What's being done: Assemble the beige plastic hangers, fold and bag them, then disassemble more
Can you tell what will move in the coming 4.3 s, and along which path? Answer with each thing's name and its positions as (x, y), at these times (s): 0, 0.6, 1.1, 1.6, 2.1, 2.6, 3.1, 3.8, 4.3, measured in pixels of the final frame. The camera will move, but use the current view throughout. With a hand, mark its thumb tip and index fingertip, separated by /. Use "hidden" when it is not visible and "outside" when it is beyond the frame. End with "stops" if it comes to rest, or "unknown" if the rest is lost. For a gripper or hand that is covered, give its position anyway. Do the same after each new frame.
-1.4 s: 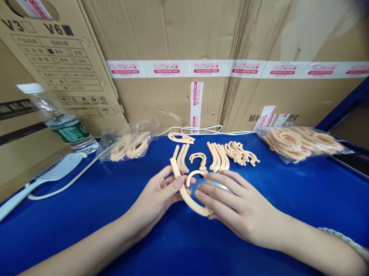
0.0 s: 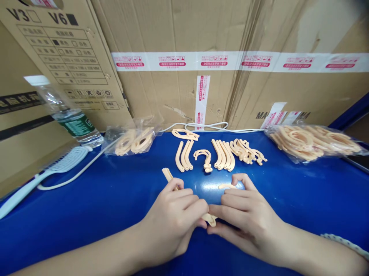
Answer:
beige curved hanger arm: (186, 198) (178, 186) (174, 152) stops
beige plastic hanger hook: (229, 188) (229, 188) (220, 187) (210, 166) (207, 165) (202, 153) (199, 150) (199, 153) (204, 151)
left hand: (204, 213)/(200, 224) (197, 201)/(200, 214) (173, 166)/(180, 168) (189, 182)/(193, 167) (193, 194)/(201, 171) (192, 195)/(197, 172) (192, 193)/(194, 169) stops
right hand: (211, 224)/(216, 222) (215, 203)/(215, 200) (218, 193)/(213, 189) (217, 167)/(208, 163) (212, 164)/(202, 163) (210, 167)/(200, 161) (222, 170)/(209, 174) (216, 170)/(202, 162) (216, 168)/(204, 159)

